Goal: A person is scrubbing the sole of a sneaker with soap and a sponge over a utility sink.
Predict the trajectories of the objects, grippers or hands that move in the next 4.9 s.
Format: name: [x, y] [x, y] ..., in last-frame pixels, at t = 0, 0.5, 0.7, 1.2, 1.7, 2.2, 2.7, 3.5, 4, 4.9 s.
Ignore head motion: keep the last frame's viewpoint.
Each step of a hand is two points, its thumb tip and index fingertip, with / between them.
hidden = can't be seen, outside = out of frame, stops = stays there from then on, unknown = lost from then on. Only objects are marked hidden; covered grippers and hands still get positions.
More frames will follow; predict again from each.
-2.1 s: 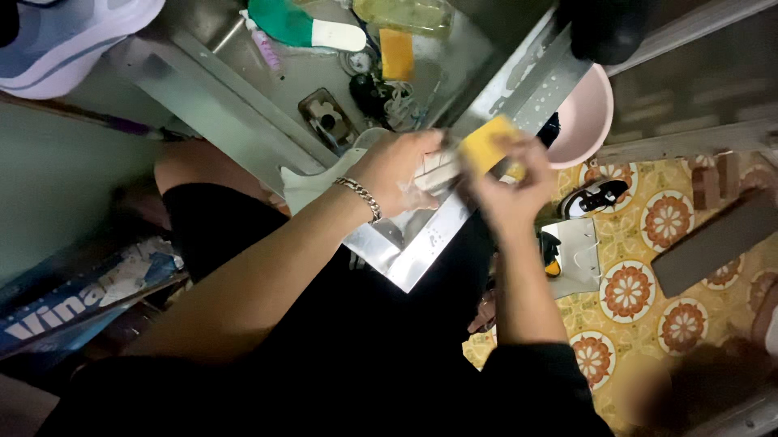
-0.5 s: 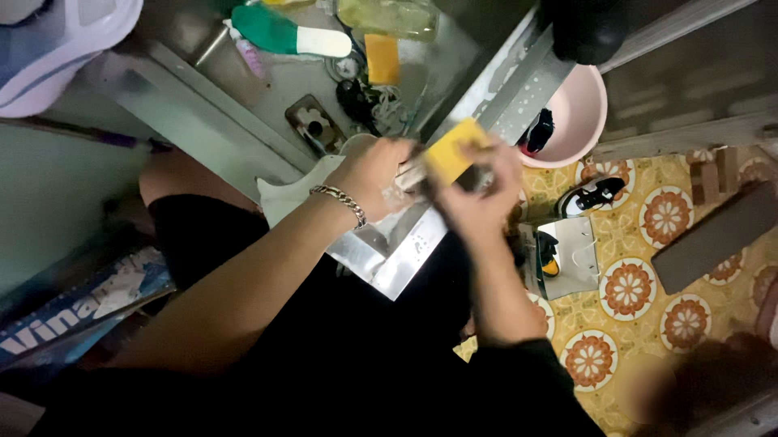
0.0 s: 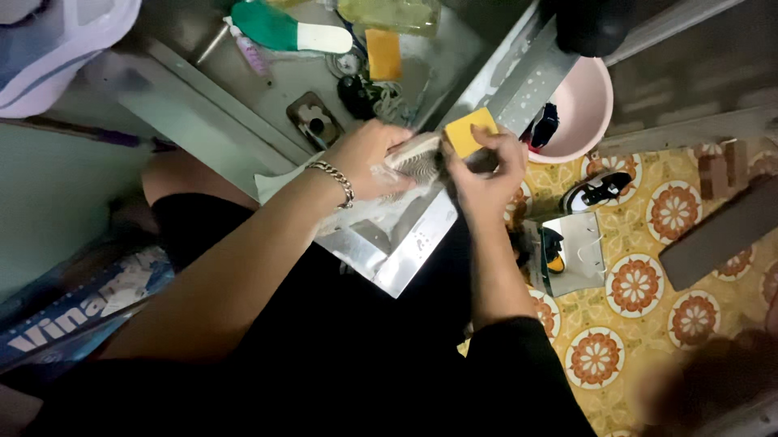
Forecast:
white sneaker with wavy tread: [395, 174] [381, 179] [351, 179] [255, 147] [257, 141] [287, 168] [368, 199] [384, 193] [381, 196] [385, 191]
yellow scrub brush: [470, 134] [509, 162] [537, 179] [384, 130] [409, 111] [434, 92] [420, 158] [452, 120] [438, 124] [454, 115]
left hand: [419, 187]/[410, 154] [388, 200]/[385, 123] [324, 225]/[308, 148] [242, 160]/[222, 131] [259, 196]/[212, 135] [278, 229]/[228, 161] [368, 250]/[335, 187] stops
right hand: [441, 147]/[474, 140] [483, 169]/[536, 135] [553, 181]/[549, 152] [389, 148]/[390, 136] [367, 156]/[372, 153] [452, 116]/[431, 83] [415, 184]/[420, 158] [445, 129]/[451, 120] [439, 142]/[444, 127] [435, 135]/[443, 118]

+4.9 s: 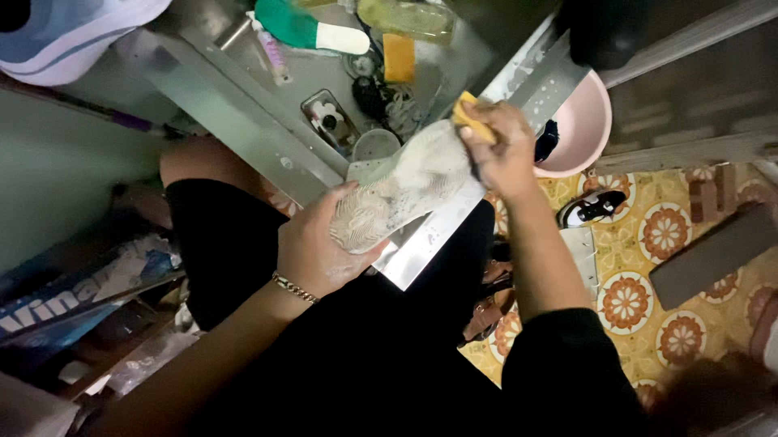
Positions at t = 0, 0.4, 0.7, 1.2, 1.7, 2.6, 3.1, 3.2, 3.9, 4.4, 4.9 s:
white sneaker with wavy tread: [404, 186] [396, 189] [391, 190] [399, 189] [392, 190] [416, 174] [403, 178] [414, 170] [396, 174] [386, 190] [381, 197]
yellow scrub brush: [472, 119] [438, 162] [431, 182] [479, 153] [429, 184] [364, 204] [314, 240] [347, 202] [385, 201] [423, 200] [421, 162]
left hand: [379, 248]/[354, 181] [382, 246]/[355, 182] [378, 245]/[354, 184] [379, 243]/[355, 181] [379, 245]/[354, 184] [386, 245]/[340, 195] [382, 240]/[345, 183] [380, 243]/[342, 187] [373, 244]/[340, 187] stops
right hand: [452, 137]/[461, 121] [430, 182]/[439, 165] [422, 202]/[433, 189] [467, 166]/[471, 158] [415, 200]/[422, 190] [362, 227]/[361, 228] [307, 265]/[308, 246] [342, 220]/[341, 203] [387, 227]/[387, 206] [410, 224]/[415, 212] [414, 182]/[427, 178]

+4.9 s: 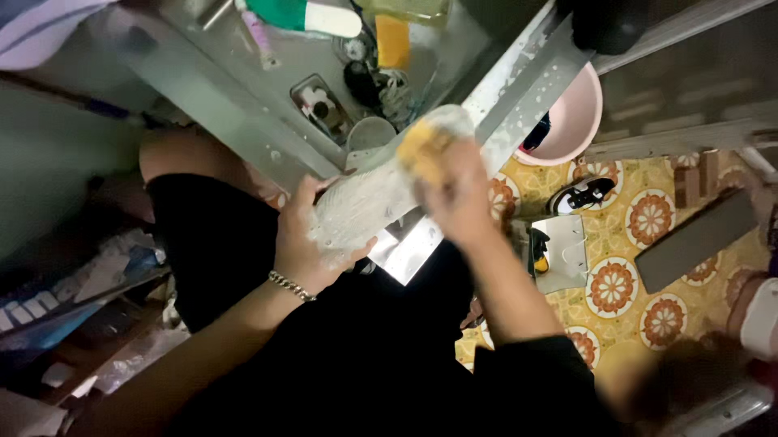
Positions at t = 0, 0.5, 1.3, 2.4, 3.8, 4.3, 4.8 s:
white sneaker with wavy tread: [383, 188] [392, 180] [384, 183] [421, 124] [389, 98] [374, 90] [366, 94]
yellow scrub brush: [423, 151] [471, 96] [427, 153] [522, 67] [450, 90] [398, 139] [377, 153]
left hand: [376, 236]/[335, 183] [373, 239]/[329, 184] [376, 236]/[332, 184] [447, 145]/[438, 73] [421, 126]/[394, 43] [405, 138]/[385, 40] [392, 149]/[367, 32]
right hand: [416, 172]/[429, 168] [461, 103]/[470, 93] [412, 172]/[420, 156] [510, 121]/[545, 38] [503, 24]/[484, 66] [444, 74]/[441, 112] [423, 65]/[397, 115]

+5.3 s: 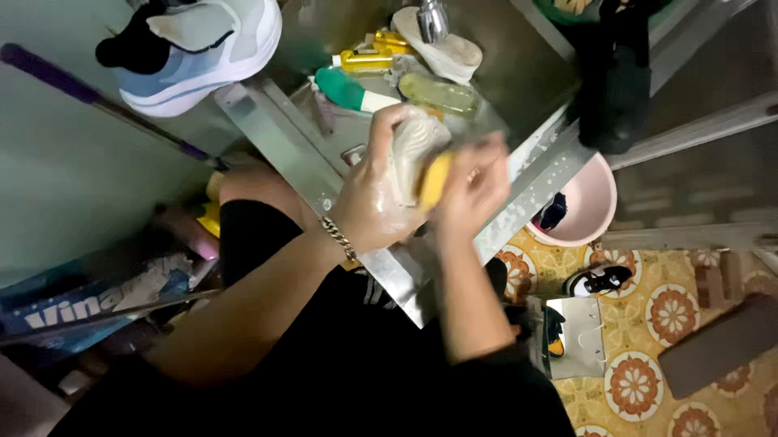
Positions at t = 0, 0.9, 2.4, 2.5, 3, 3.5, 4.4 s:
white sneaker with wavy tread: [416, 155] [419, 155] [421, 155] [423, 155] [432, 157] stops
yellow scrub brush: [433, 180] [481, 172] [434, 215] [430, 217] [440, 217] [440, 217] [443, 210]
left hand: [438, 184]/[415, 116] [433, 182]/[425, 108] [380, 128]/[410, 110] [383, 130]/[413, 114] [400, 132]/[424, 116] [398, 133]/[432, 114] [407, 154]/[434, 123]
right hand: [478, 142]/[461, 163] [474, 182]/[480, 162] [410, 223]/[459, 181] [406, 221]/[451, 180] [413, 222]/[456, 179] [416, 223]/[459, 181] [423, 208]/[476, 177]

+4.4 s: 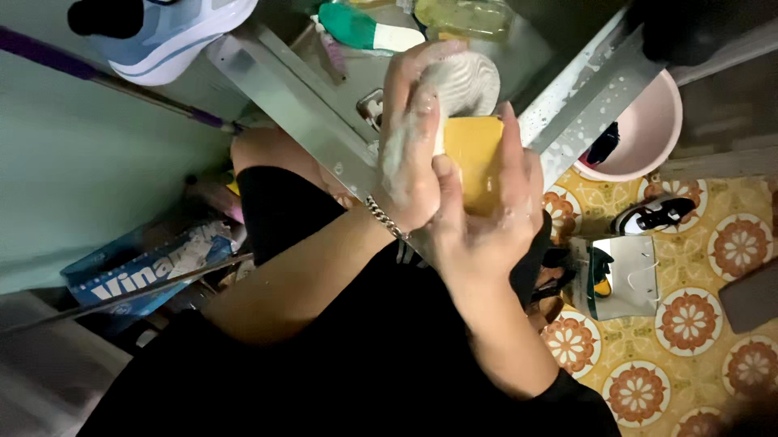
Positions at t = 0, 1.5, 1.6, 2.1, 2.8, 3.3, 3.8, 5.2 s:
white sneaker with wavy tread: [462, 92] [459, 94] [460, 94] [461, 97] [443, 108] [366, 129] [397, 71] [428, 62]
yellow scrub brush: [473, 160] [467, 171] [469, 172] [476, 166] [546, 170] [519, 179] [481, 75] outside
left hand: [422, 94]/[456, 48] [408, 85]/[448, 41] [410, 82]/[452, 39] [417, 90]/[462, 50] [400, 59]/[432, 15] [310, 115]/[306, 110] [352, 55]/[336, 50] outside/[420, 7]
right hand: [448, 160]/[513, 115] [441, 181]/[497, 124] [442, 179]/[498, 124] [448, 174]/[499, 121] [520, 180]/[584, 140] [490, 178]/[519, 161] [454, 37]/[449, 44] outside

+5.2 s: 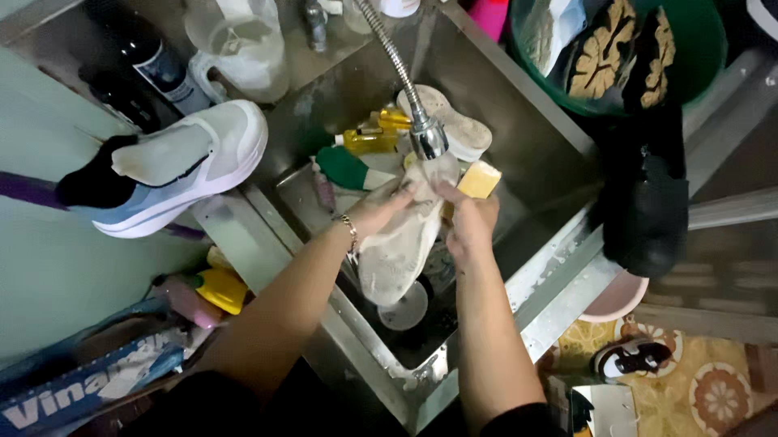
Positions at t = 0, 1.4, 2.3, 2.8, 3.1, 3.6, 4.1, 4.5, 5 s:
white sneaker with wavy tread: [404, 233] [485, 171] [424, 187] [439, 207] [431, 205] [445, 198] [446, 194] [408, 225] [371, 287]
yellow scrub brush: [475, 186] [556, 184] [505, 199] [517, 212] [509, 199] [519, 196] [523, 202] [481, 231] [472, 304]
left hand: [421, 180]/[402, 180] [449, 160]/[436, 175] [473, 177]/[448, 171] [420, 163]/[408, 180] [384, 90]/[381, 80] [346, 66]/[334, 58] [362, 247]/[379, 195] [413, 274]/[383, 228] [323, 236]/[343, 197]
right hand: [423, 176]/[462, 180] [524, 149]/[541, 168] [472, 177]/[483, 195] [496, 173]/[502, 194] [484, 172]/[489, 178] [496, 171]/[508, 176] [508, 167]/[500, 172] [467, 199]/[457, 200] [440, 298]/[450, 274]

